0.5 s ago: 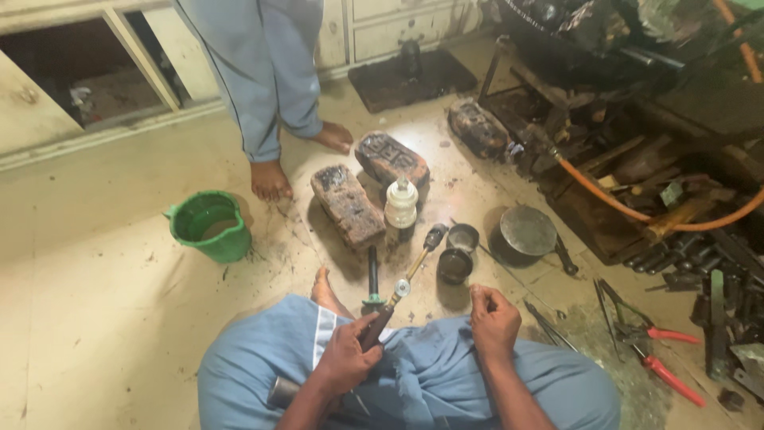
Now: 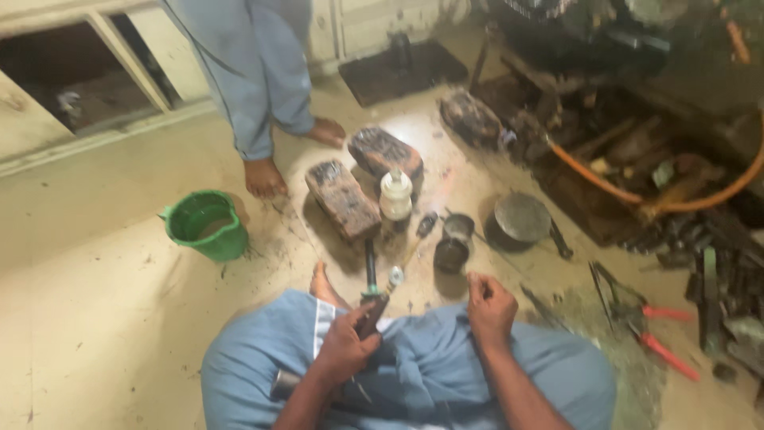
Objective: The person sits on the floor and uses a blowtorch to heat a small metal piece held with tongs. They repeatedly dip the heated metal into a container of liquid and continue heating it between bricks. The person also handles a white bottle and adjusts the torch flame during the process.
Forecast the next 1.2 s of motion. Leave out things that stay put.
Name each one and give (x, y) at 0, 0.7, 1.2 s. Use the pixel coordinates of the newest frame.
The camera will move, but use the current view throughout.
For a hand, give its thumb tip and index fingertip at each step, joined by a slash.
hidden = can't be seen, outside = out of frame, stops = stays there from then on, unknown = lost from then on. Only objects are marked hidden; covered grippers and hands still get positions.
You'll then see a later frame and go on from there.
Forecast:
brass blowtorch with dark handle: (395, 277) (379, 300) (382, 296)
left hand: (378, 336)/(374, 306) (367, 360)/(365, 328) (370, 352)/(366, 323)
right hand: (473, 273)/(473, 281) (569, 274)/(567, 268) (606, 299)/(609, 302)

